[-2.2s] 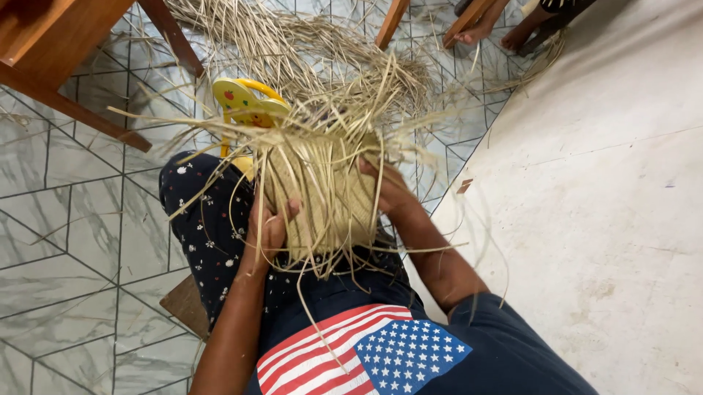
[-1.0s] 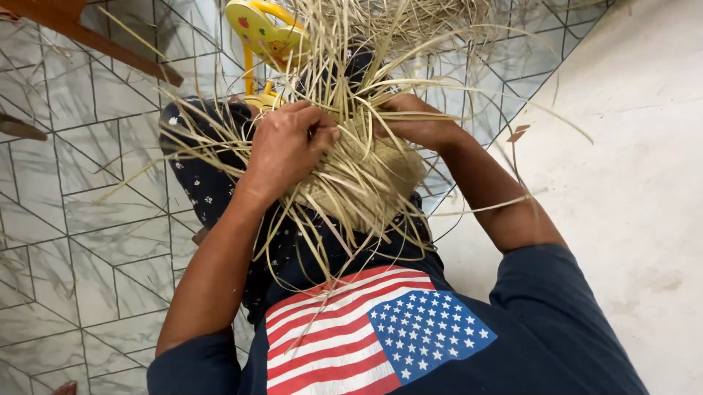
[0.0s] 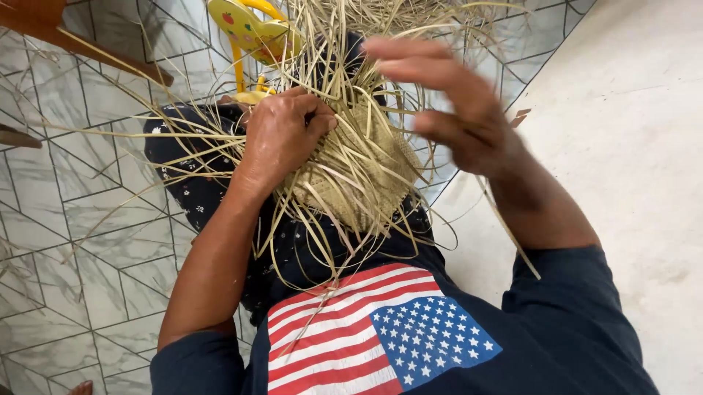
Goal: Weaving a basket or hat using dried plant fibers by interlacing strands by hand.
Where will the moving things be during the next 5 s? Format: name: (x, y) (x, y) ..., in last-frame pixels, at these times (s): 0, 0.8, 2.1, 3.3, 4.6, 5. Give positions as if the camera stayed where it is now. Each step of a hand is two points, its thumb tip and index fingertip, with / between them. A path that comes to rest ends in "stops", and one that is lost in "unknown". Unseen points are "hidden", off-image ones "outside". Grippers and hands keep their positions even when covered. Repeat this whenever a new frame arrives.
partly woven straw basket: (351, 165) (348, 170) (358, 172) (334, 179) (328, 175) (344, 166)
left hand: (326, 115)/(326, 115) (327, 115)/(330, 125) (345, 123)/(334, 133) (318, 121)/(323, 124) (321, 99)/(319, 114) (319, 100)/(330, 108)
right hand: (424, 117)/(393, 78) (357, 88)/(350, 94) (226, 273)/(235, 268) (351, 134)/(344, 127) (330, 146)/(324, 132) (400, 95)/(390, 94)

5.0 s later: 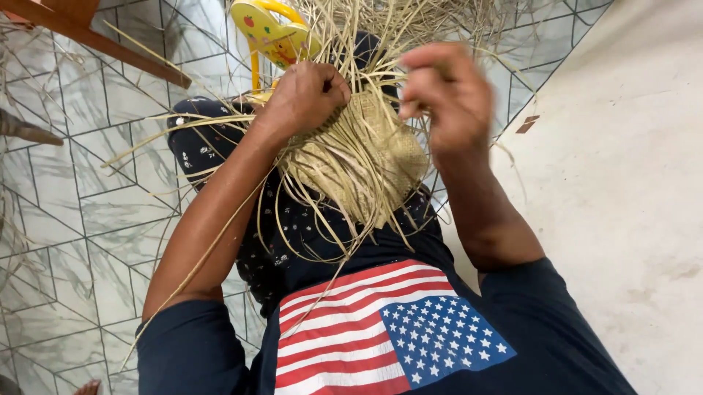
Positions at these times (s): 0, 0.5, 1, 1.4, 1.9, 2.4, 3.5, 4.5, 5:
partly woven straw basket: (357, 159) (351, 162) (367, 151) (362, 161) (360, 165) (358, 165) (373, 135) (368, 159) (370, 170)
left hand: (335, 95)/(345, 102) (336, 102)/(346, 110) (356, 91)/(352, 96) (345, 100)/(345, 106) (348, 108)/(347, 108) (355, 106)/(348, 111) (347, 75)/(348, 81) (348, 103)/(345, 105) (342, 125)/(337, 131)
right hand: (415, 83)/(405, 81) (360, 124)/(364, 131) (427, 87)/(430, 77) (365, 84)/(369, 92) (368, 91)/(368, 98) (369, 98)/(367, 102) (423, 96)/(407, 94) (375, 133)/(374, 120) (358, 109)/(354, 118)

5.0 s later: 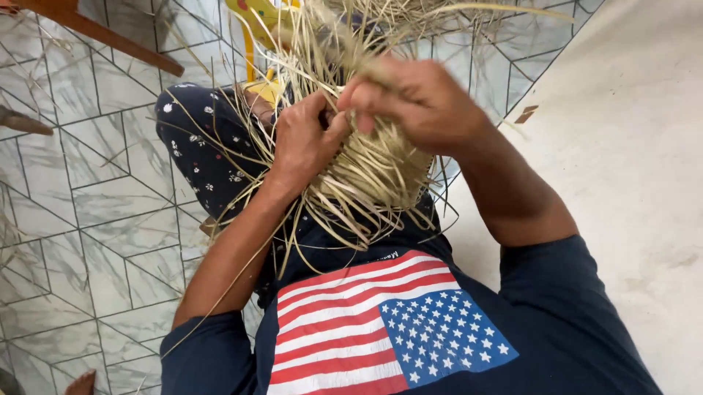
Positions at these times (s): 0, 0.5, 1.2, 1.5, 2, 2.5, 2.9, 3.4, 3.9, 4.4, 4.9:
left hand: (339, 111)/(333, 118) (336, 112)/(330, 119) (335, 99)/(336, 108) (344, 99)/(339, 106) (341, 102)/(341, 106) (342, 100)/(336, 112) (344, 108)/(345, 112) (351, 109)/(349, 114) (344, 106)/(344, 121) (355, 101)/(349, 120) (359, 96)/(355, 106)
right hand: (356, 93)/(351, 103) (333, 89)/(332, 84) (355, 131)/(357, 120) (370, 113)/(358, 109) (365, 110)/(378, 97) (367, 106)/(379, 119) (444, 53)/(456, 56) (352, 150)/(350, 151) (371, 101)/(367, 89) (367, 100)/(374, 105) (374, 91)/(381, 102)

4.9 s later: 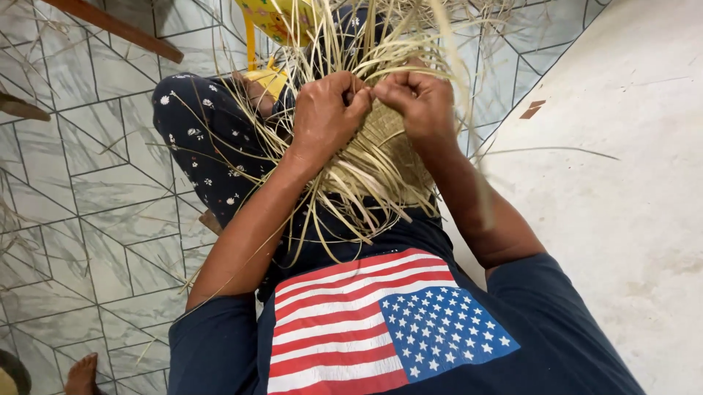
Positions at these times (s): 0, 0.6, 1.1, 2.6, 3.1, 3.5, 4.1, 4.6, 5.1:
partly woven straw basket: (373, 154) (377, 150) (397, 142) (367, 154) stops
left hand: (365, 90)/(360, 100) (368, 88)/(362, 103) (375, 91)/(373, 99) (340, 110)/(340, 106) (339, 111)/(341, 107) (333, 120)/(337, 120) (333, 111)/(339, 113) (336, 111)/(339, 112) (342, 101)/(341, 110)
right hand: (380, 86)/(388, 97) (407, 101)/(410, 100) (306, 204)/(295, 196) (371, 100)/(375, 96) (359, 125)/(374, 120) (361, 110)/(383, 121) (352, 99)/(346, 91) (339, 86)/(339, 89) (358, 129)/(357, 124)

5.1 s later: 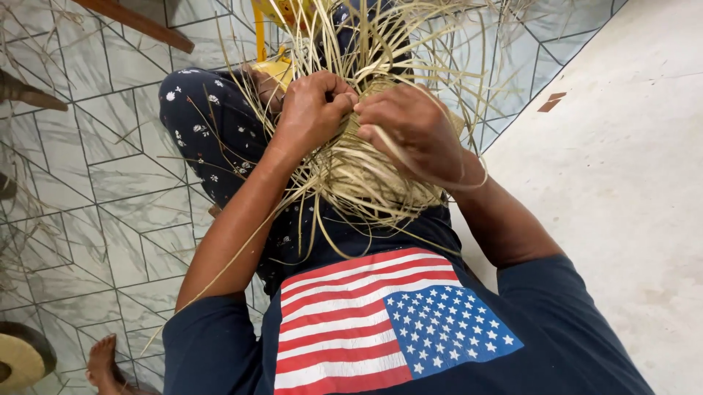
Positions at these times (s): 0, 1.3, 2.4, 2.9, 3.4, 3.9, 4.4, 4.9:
partly woven straw basket: (373, 154) (381, 157) (379, 153) (379, 152) (389, 154) (383, 151) (377, 161) (383, 168)
left hand: (348, 96)/(347, 105) (357, 95)/(348, 103) (354, 91)/(355, 97) (356, 95)/(356, 102) (372, 94)/(360, 103) (356, 98)/(356, 93) (370, 93)/(365, 99) (388, 96)/(381, 103)
right hand: (362, 128)/(361, 123) (370, 80)/(362, 95) (388, 111)/(390, 113) (379, 105)/(386, 101) (375, 84)/(375, 105) (400, 78)/(386, 66) (383, 131)/(381, 119) (390, 128)/(402, 90)

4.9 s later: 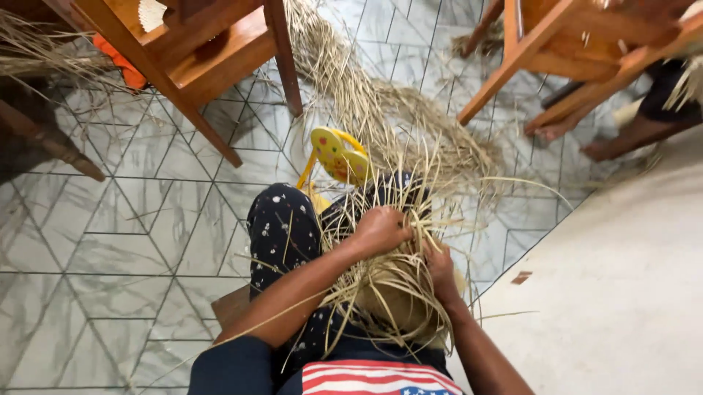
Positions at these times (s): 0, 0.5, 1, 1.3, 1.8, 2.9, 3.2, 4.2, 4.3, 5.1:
partly woven straw basket: (390, 291) (400, 280) stops
left hand: (407, 235)/(398, 239) (411, 223)/(401, 224) stops
right hand: (399, 259)/(413, 233) (414, 237)/(419, 222) (423, 235)/(434, 221) (429, 229)/(432, 222) (457, 225)/(440, 218) (441, 221)/(438, 218) (433, 216)/(430, 219) (446, 230)/(435, 220) (452, 224)/(436, 217) (437, 228)/(429, 222)

